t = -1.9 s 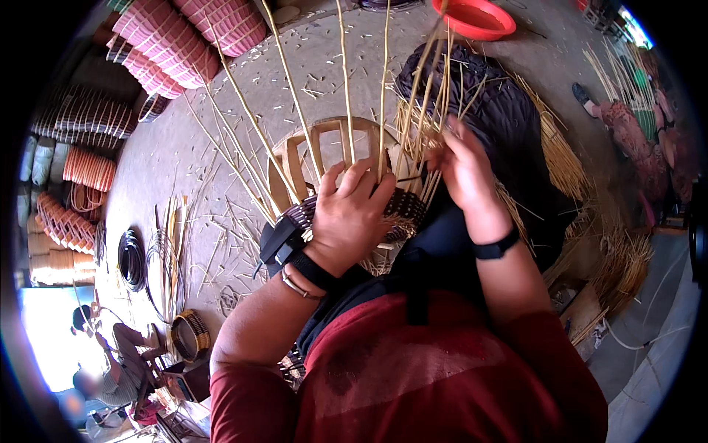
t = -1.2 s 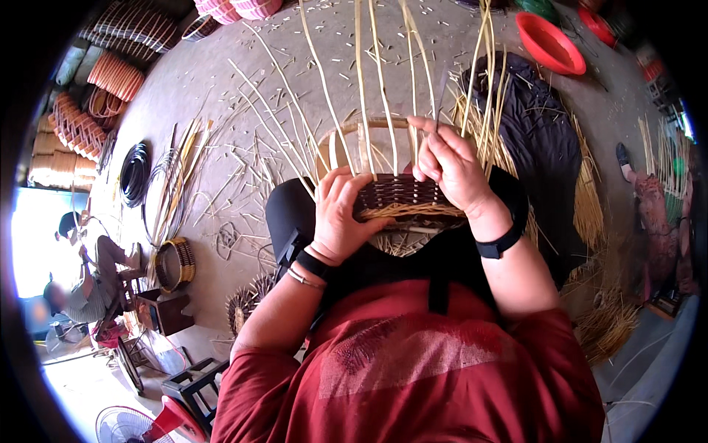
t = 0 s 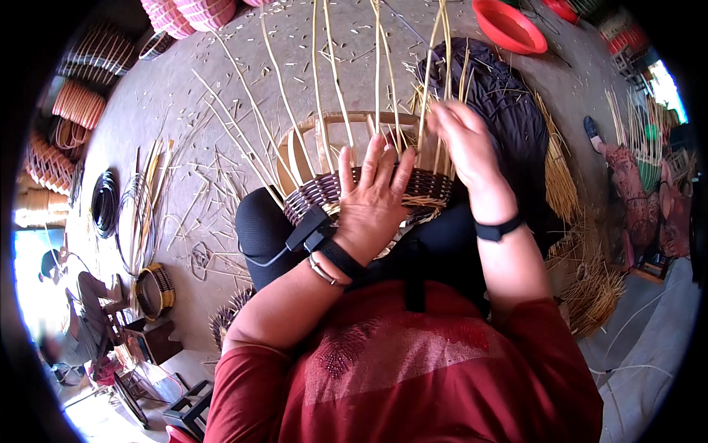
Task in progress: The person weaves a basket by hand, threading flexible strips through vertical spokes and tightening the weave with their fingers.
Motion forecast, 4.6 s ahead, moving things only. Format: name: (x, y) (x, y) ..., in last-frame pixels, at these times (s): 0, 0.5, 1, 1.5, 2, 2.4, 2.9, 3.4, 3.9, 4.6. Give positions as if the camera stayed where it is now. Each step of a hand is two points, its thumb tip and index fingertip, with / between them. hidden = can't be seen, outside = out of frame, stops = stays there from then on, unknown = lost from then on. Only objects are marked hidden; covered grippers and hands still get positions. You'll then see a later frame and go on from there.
partly woven wicker basket on a wooden form: (365, 188) (375, 186) (368, 185) (360, 186) (383, 195) (400, 187) (388, 190) (390, 184) (388, 182) (370, 177)
dark brown weaving strip: (429, 94) (499, 172) (435, 86) (506, 157) (445, 101) (483, 120) (440, 61) (438, 80) (488, 144) (464, 97)
left hand: (414, 218)/(418, 157) (414, 216)/(421, 162) (431, 196)/(436, 171) (413, 212)/(424, 169) (371, 174)/(364, 145) (392, 168)/(397, 136) (431, 212)/(421, 175) (453, 217)/(454, 163) (439, 212)/(455, 179) (358, 203)/(336, 160)
right hand: (447, 118)/(437, 117) (497, 181)/(484, 167) (435, 118)/(436, 101) (558, 135)/(553, 125) (461, 132)/(429, 121) (490, 142)/(471, 129) (446, 116)/(452, 78) (445, 112)/(442, 108) (510, 152)/(510, 139) (470, 125)/(439, 113)

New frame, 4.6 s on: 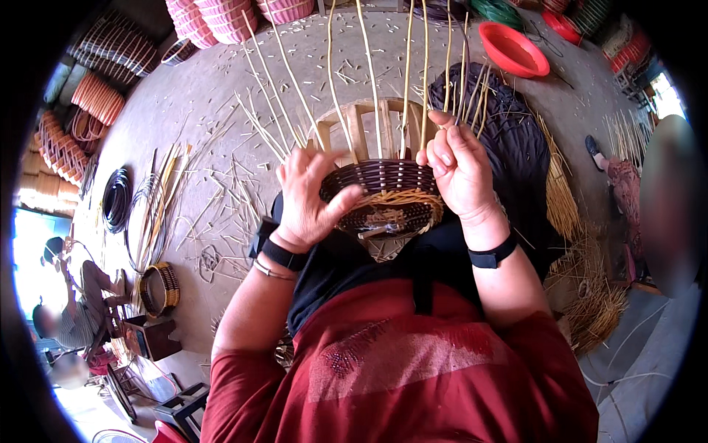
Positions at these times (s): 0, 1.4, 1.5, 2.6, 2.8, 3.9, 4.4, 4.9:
partly woven wicker basket on a wooden form: (378, 183) (392, 183) (392, 183) (397, 184) (393, 187) (399, 182) (395, 180) (386, 181)
dark brown weaving strip: (459, 111) (468, 115) (477, 121) (465, 140) (421, 79) (475, 121) (449, 104) (513, 190)
left hand: (367, 206)/(349, 167) (409, 152)/(381, 127) (417, 144)/(385, 125) (419, 183)/(426, 150) (435, 213)/(432, 161) (433, 220)/(435, 174) (439, 199)/(453, 172) (409, 218)/(425, 176)
right hand: (464, 135)/(438, 125) (476, 124)/(467, 110) (487, 132)/(468, 116) (482, 142)/(465, 143) (434, 105)/(436, 94) (482, 139)/(472, 130) (461, 131)/(458, 120) (570, 175)/(566, 162)

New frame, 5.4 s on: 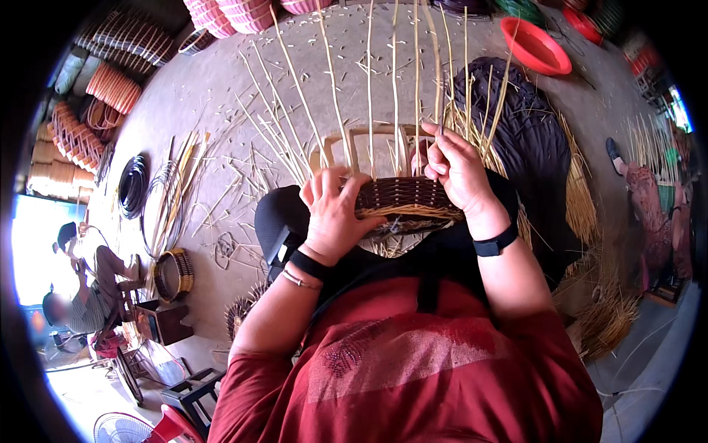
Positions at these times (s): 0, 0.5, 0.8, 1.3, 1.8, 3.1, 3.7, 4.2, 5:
partly woven wicker basket on a wooden form: (389, 194) (395, 193) (400, 193) (398, 195) (401, 193) (418, 197) (416, 188) (425, 192) (405, 187)
dark brown weaving strip: (441, 124) (398, 70) (489, 156) (479, 101) (488, 110) (483, 126) (439, 47) (512, 151) (499, 138)
left hand: (387, 230)/(374, 185) (428, 223)/(424, 175) (425, 219)/(431, 171) (443, 225)/(450, 183) (458, 215)/(476, 191) (432, 158)/(430, 123) (452, 215)/(449, 174) (467, 146)/(457, 106) (475, 207)/(484, 183)
right hand: (448, 144)/(430, 138) (426, 122)/(417, 87) (497, 173)/(491, 155) (480, 138)/(495, 114) (483, 141)/(476, 132) (492, 145)/(474, 139) (446, 106)/(456, 73) (544, 180)/(519, 171) (514, 154)/(520, 134)

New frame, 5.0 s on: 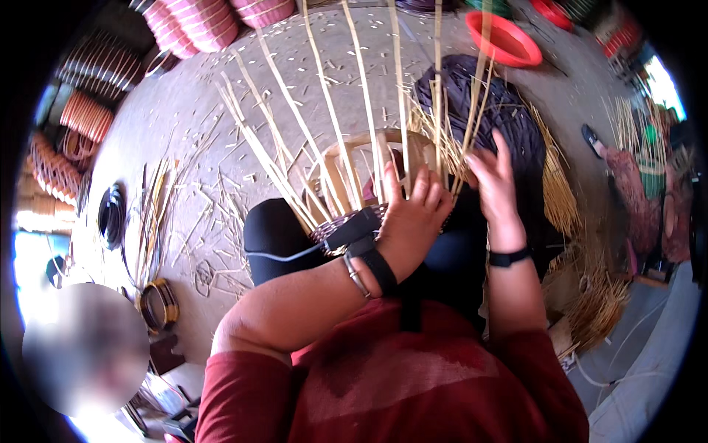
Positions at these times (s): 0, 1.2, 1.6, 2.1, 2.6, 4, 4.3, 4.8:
partly woven wicker basket on a wooden form: (371, 210) (357, 216) (358, 212) (366, 209) (365, 210) (389, 202) (355, 210) (363, 208)
dark brown weaving strip: (470, 150) (390, 115) (385, 109) (341, 91) (439, 150) (492, 115) (317, 124) (433, 117)
left hand: (445, 226)/(454, 200) (395, 233)/(364, 187) (385, 232)/(365, 195) (384, 235)/(365, 199) (398, 232)/(394, 186) (371, 244)/(383, 207) (320, 251)/(308, 216) (407, 239)/(387, 179)
right hand: (486, 166)/(493, 143) (391, 128)/(382, 126) (382, 141)/(395, 101) (358, 133)/(360, 113) (446, 158)/(437, 158) (507, 147)/(494, 142) (356, 160)/(341, 143) (429, 132)/(409, 135)

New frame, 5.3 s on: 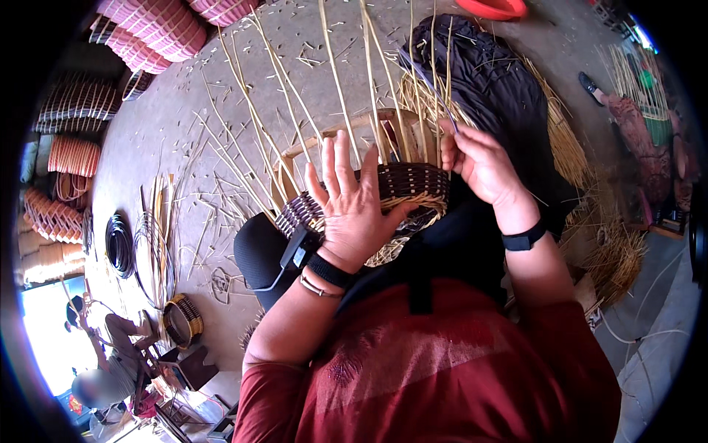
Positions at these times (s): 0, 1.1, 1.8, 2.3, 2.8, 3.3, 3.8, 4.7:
partly woven wicker basket on a wooden form: (365, 190) (401, 162) (373, 187) (373, 190) (372, 184) (377, 190) (367, 199) (368, 206)
dark brown weaving strip: (451, 120) (489, 105) (452, 104) (359, 16) (412, 58) (474, 148) (539, 136) (485, 48)
left hand: (421, 207)/(388, 154) (485, 172)/(488, 142) (375, 228)/(352, 176) (427, 225)/(397, 167) (421, 214)/(431, 152) (444, 201)/(463, 170) (457, 204)/(471, 174) (457, 219)/(457, 195)
right hand: (464, 132)/(451, 119) (513, 101)/(505, 97) (481, 119)/(450, 116) (379, 81)/(378, 43) (415, 94)/(409, 73) (503, 158)/(489, 152) (557, 155)/(545, 153) outside/(457, 6)

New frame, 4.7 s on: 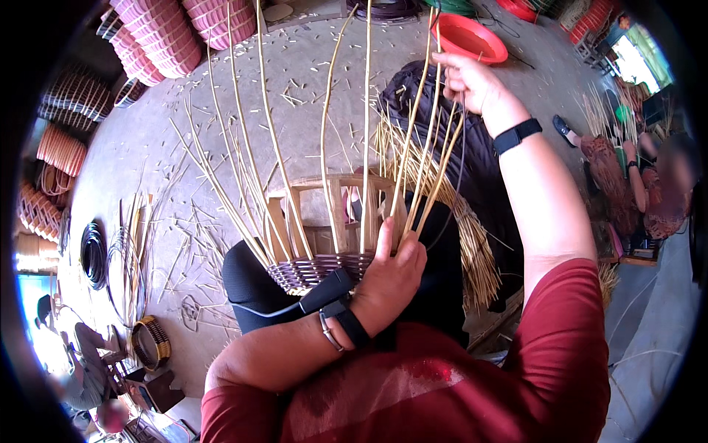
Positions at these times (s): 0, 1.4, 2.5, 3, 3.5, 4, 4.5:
partly woven wicker basket on a wooden form: (337, 264) (329, 242) (323, 259) (330, 251) (331, 249) (325, 248) (337, 267)
dark brown weaving strip: (462, 111) (372, 209) (374, 155) (365, 125) (371, 134) (448, 154) (399, 170)
left hand: (422, 279)/(423, 256) (314, 268)/(303, 214) (358, 276)/(331, 237) (384, 270)/(363, 222) (404, 271)/(399, 218) (389, 265)/(381, 223) (335, 248)/(280, 203)
right hand: (449, 61)/(441, 66) (451, 145)/(412, 139) (385, 174)/(384, 152) (369, 172)/(373, 142) (390, 171)/(387, 151) (473, 181)/(445, 173) (421, 196)/(394, 197)

